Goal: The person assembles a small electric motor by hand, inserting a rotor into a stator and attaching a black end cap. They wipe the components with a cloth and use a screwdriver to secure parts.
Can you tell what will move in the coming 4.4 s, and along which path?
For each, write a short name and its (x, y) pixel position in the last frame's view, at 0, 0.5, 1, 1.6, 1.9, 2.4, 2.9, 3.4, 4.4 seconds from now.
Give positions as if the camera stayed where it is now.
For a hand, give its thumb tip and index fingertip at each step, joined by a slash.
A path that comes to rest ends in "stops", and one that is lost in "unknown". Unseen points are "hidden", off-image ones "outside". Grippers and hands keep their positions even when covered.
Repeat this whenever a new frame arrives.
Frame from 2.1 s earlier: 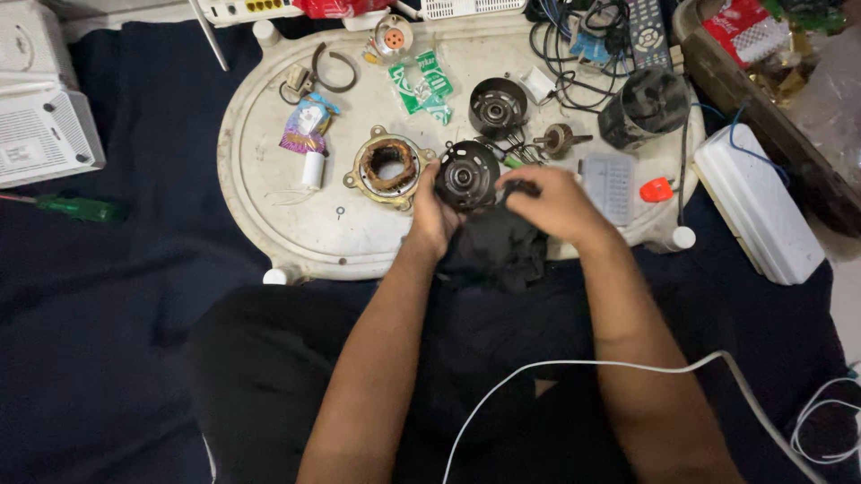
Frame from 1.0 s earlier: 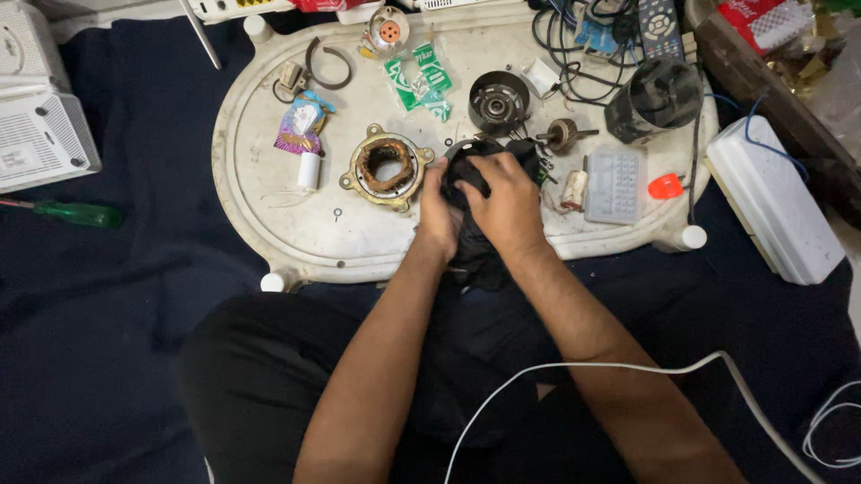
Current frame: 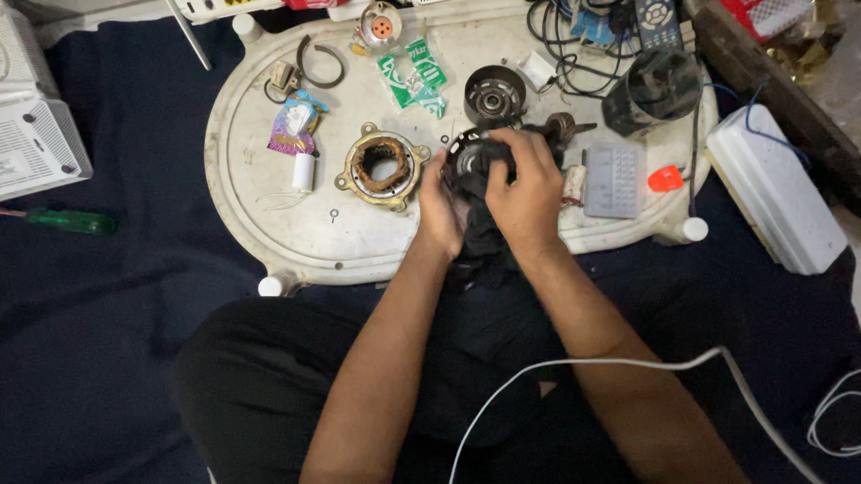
black cloth: (484, 229) (480, 239) (482, 226) (473, 236) (471, 236) (479, 241) (472, 241) (480, 239) (479, 240)
left hand: (440, 155)/(471, 151) (451, 154)/(477, 151) (433, 154)/(467, 150) (435, 156)/(459, 153) (437, 155)/(461, 155) (430, 154)/(457, 148) (431, 154)/(453, 148) (438, 160)/(448, 161) (443, 160)/(456, 157)
right hand: (504, 157)/(499, 131) (474, 165)/(484, 154) (497, 154)/(500, 140) (479, 189)/(462, 163) (476, 193)/(465, 160) (462, 183)/(459, 169) (466, 180)/(465, 159) (471, 178)/(468, 162) (476, 180)/(472, 154)

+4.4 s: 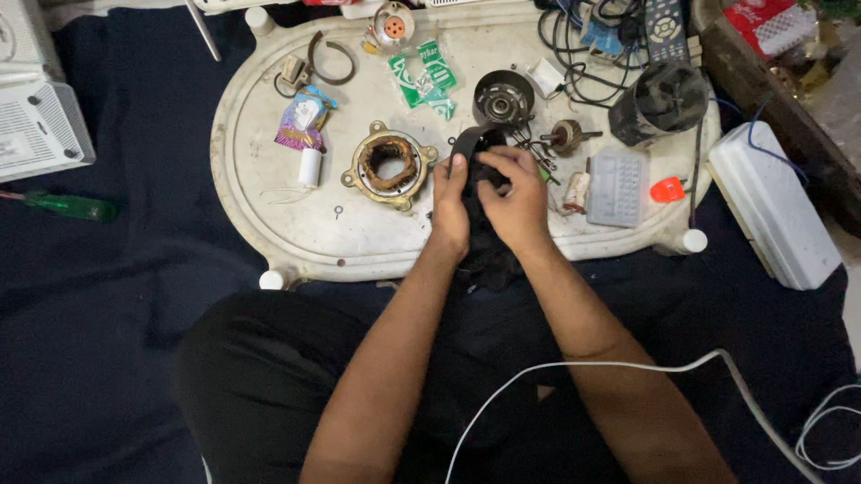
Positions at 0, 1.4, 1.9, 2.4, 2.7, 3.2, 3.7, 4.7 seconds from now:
black motor end cap: (476, 152) (483, 158) (478, 157) (485, 160) (463, 169) (477, 199) (473, 205) (468, 191)
black cloth: (487, 242) (492, 237) (486, 244) (494, 236) (498, 233) (497, 262) (492, 265) (504, 284)
left hand: (454, 161)/(466, 159) (470, 170)/(471, 166) (458, 162)/(466, 162) (461, 163)/(473, 165) (423, 161)/(461, 155) (436, 170)/(472, 186) (449, 186)/(445, 181) (490, 242)/(478, 214)
right hand: (486, 182)/(484, 156) (488, 178)/(486, 176) (482, 185)/(480, 167) (488, 178)/(497, 175) (510, 177)/(512, 179) (491, 197)/(492, 176) (497, 190)/(499, 185) (489, 234)/(482, 225)

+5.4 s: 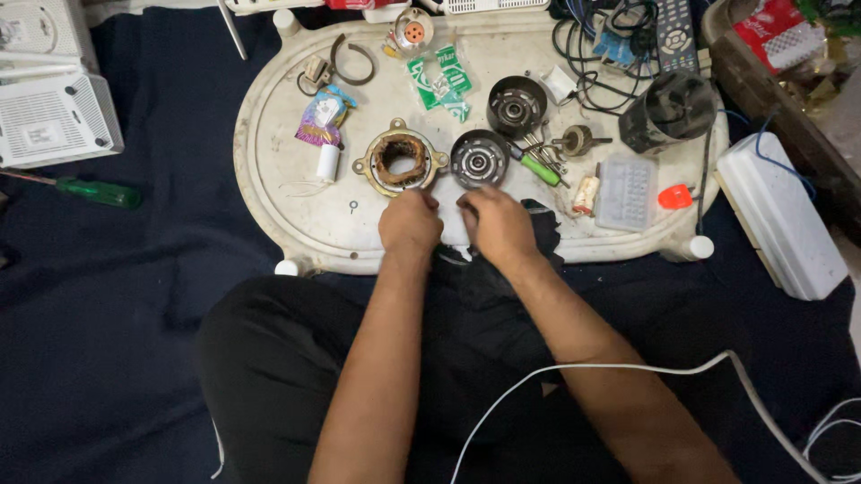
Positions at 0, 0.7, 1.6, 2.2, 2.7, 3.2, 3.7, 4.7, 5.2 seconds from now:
left hand: (430, 218)/(430, 207) (436, 210)/(434, 210) (440, 224)/(422, 208) (448, 214)/(446, 202) (476, 192)/(475, 167) (487, 190)/(489, 181) stops
right hand: (464, 209)/(464, 201) (456, 212)/(455, 206) (452, 215)/(450, 211) (456, 211)/(456, 203) (499, 166)/(501, 163) (498, 154)/(499, 149) (508, 157)/(506, 147) (504, 172)/(493, 159) (513, 169)/(501, 159)

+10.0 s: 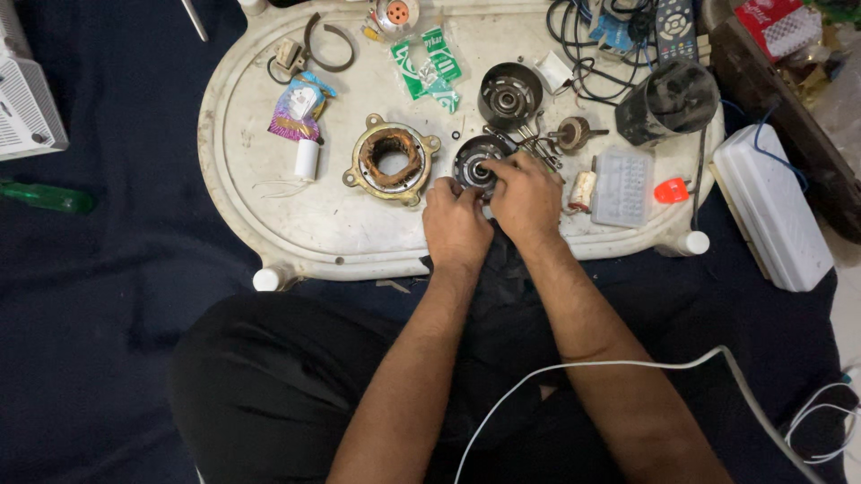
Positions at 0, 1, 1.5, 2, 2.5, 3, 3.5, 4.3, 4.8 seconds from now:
metal rotor with shaft: (572, 133) (572, 133) (572, 133) (572, 133) (578, 139) (566, 127) (524, 142) (507, 153) (508, 152)
left hand: (479, 203)/(480, 193) (480, 203)/(477, 186) (483, 197)/(476, 177) (496, 185)/(499, 163) (492, 193)/(490, 163) (494, 192)/(483, 153) (483, 190)/(454, 153) (503, 192)/(457, 151) (502, 191)/(456, 152)
right hand: (502, 180)/(484, 165) (514, 168)/(502, 152) (517, 167)/(511, 155) (535, 163)/(532, 143) (551, 157)/(547, 144) (571, 136)/(580, 109) (533, 142)/(536, 121) (521, 146)/(515, 133) (522, 145)/(517, 134)

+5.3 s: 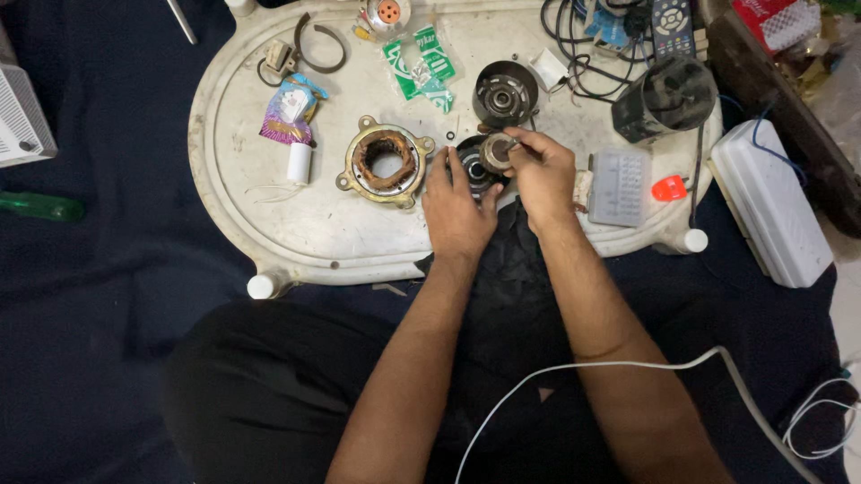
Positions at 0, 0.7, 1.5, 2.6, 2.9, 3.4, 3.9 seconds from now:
left hand: (497, 190)/(450, 148) (498, 190)/(452, 148) (498, 190)/(452, 147) (471, 172)/(464, 159) (472, 176)/(459, 156) (461, 167)/(459, 151) (456, 164)/(471, 155)
right hand: (511, 145)/(507, 131) (506, 148)/(501, 134) (504, 148)/(502, 131) (524, 148)/(508, 140) (525, 138)/(507, 130) (520, 145)/(506, 126) (481, 161)/(501, 121)

